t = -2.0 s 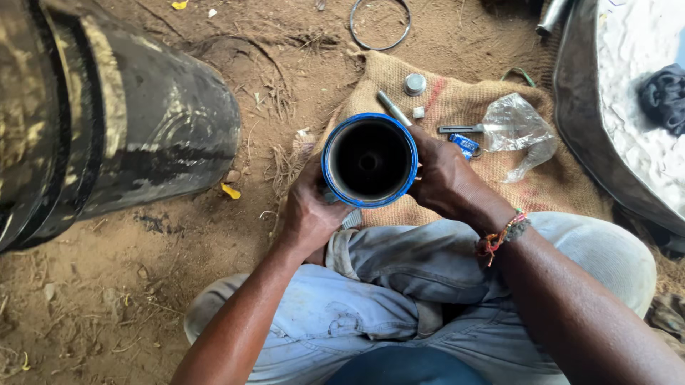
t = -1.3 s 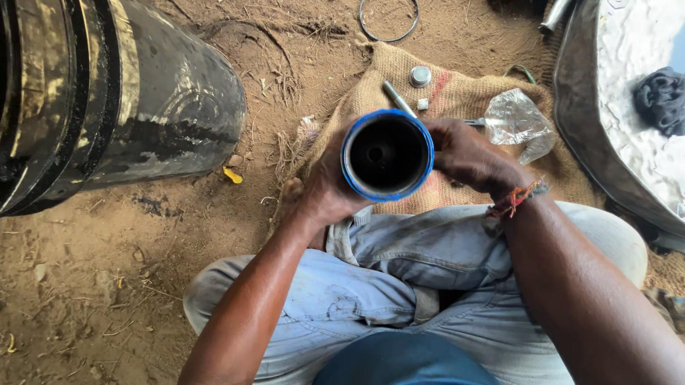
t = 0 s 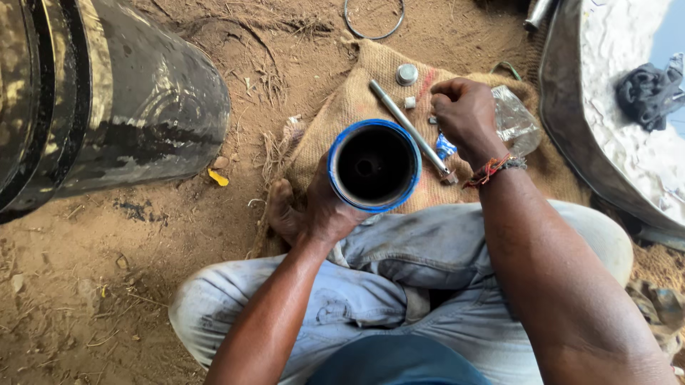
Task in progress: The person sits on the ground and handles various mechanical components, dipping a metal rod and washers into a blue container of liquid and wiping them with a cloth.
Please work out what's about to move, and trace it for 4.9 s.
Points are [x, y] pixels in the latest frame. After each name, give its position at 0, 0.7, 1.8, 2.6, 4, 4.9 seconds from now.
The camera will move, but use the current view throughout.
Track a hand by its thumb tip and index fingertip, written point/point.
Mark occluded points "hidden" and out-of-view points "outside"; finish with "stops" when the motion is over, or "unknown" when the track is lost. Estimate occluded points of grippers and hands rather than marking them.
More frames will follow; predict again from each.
slightly bent metal pipe: [541, 12] [541, 12] outside [383, 155] [427, 168] [341, 210]
left hand: [382, 191]/[352, 148] [383, 186]/[354, 134] [378, 189]/[341, 134] [379, 194]/[339, 144] [368, 226]/[336, 149] [300, 168]/[317, 153]
right hand: [436, 99]/[432, 92] [411, 103]/[417, 99] outside [444, 173]/[451, 149] [442, 172]/[451, 148] [394, 202]/[392, 179]

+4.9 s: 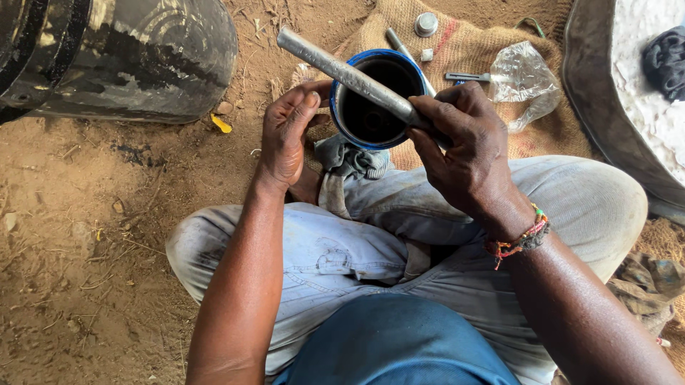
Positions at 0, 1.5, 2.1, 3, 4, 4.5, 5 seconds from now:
slightly bent metal pipe: [369, 89] [373, 88] [384, 91] [380, 90] [393, 90] stops
left hand: [314, 96]/[331, 86] [330, 110]/[336, 89] [330, 112]/[335, 90] [365, 131]/[338, 84] [359, 133]/[404, 53] [355, 140]/[402, 55] [355, 139]/[402, 56]
right hand: [412, 131]/[412, 103] [415, 130]/[417, 93] [463, 106]/[463, 72] [443, 107]/[444, 81] [422, 123]/[430, 85] stops

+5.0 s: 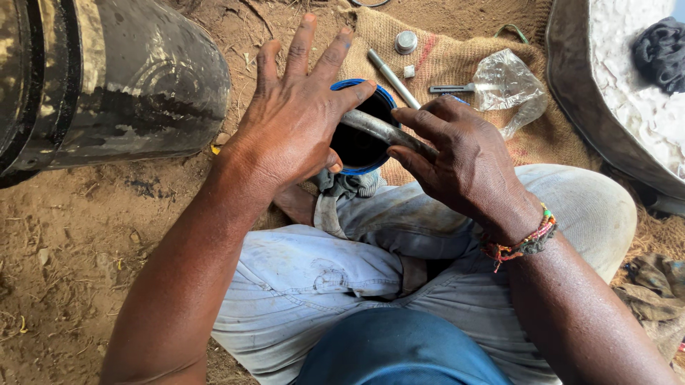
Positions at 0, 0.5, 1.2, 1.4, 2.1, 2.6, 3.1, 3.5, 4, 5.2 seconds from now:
left hand: [334, 167]/[370, 84] [335, 169]/[369, 84] [335, 158]/[374, 81] [337, 162]/[375, 82] [338, 168]/[374, 84] [336, 170]/[370, 86] [335, 168]/[363, 82] [322, 172]/[335, 72] [306, 187]/[306, 86] [327, 177]/[307, 126]
right hand: [394, 155]/[397, 117] [405, 160]/[416, 115] [397, 178]/[399, 107] [395, 176]/[400, 106] [390, 178]/[401, 102] [392, 178]/[407, 100] [390, 179]/[407, 104] [391, 179]/[407, 106] [392, 179]/[404, 105] [392, 181]/[398, 108]

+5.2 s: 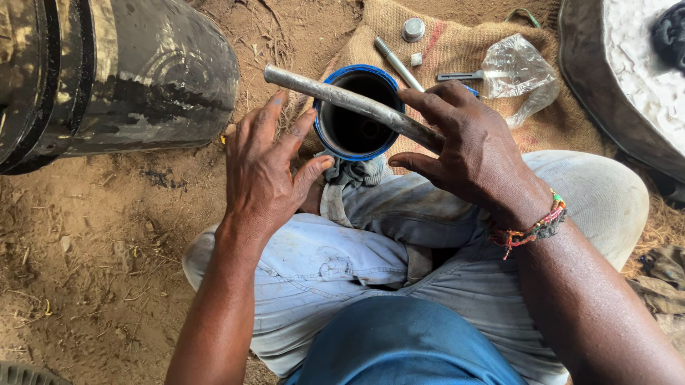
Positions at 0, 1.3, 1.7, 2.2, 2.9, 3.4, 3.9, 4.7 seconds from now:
left hand: [332, 165]/[313, 114] [328, 167]/[311, 114] [326, 166]/[315, 115] [326, 166]/[314, 115] [333, 175]/[322, 129] [334, 170]/[311, 115] [342, 177]/[316, 119] [348, 188]/[323, 145]

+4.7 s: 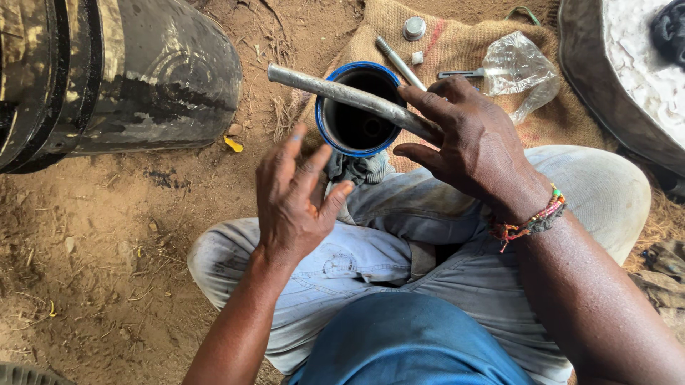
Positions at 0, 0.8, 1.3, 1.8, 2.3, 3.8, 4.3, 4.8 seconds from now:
slightly bent metal pipe: [364, 101] [362, 101] [363, 100] [363, 101] [364, 100] [369, 108] [370, 109] [372, 118]
left hand: [350, 185]/[325, 143] [346, 183]/[342, 143] [348, 187]/[341, 144] [349, 188]/[335, 142] [340, 162]/[308, 110] [368, 73]/[359, 66] [372, 73]/[358, 69] [371, 81]/[364, 77]
right hand: [403, 155]/[402, 89] [405, 155]/[400, 90] [403, 155]/[401, 90] [402, 152]/[403, 95] [403, 154]/[409, 88] [406, 153]/[417, 93] [405, 148]/[420, 97] [437, 32]/[421, 20]

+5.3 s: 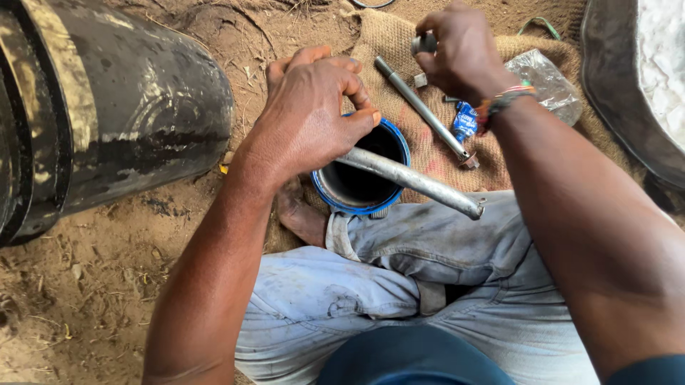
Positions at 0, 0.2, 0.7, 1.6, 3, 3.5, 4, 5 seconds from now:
round metal cap: [424, 45] [407, 62] [405, 100] [376, 142] [378, 141] stops
left hand: [373, 120]/[361, 113] [368, 119]/[361, 113] [364, 121]/[356, 112] [358, 116]/[353, 111] [365, 114]/[357, 108] stops
right hand: [420, 54]/[421, 33] [413, 69]/[415, 39] [418, 92]/[417, 73] [401, 145]/[389, 121] [394, 146]/[380, 101] stops

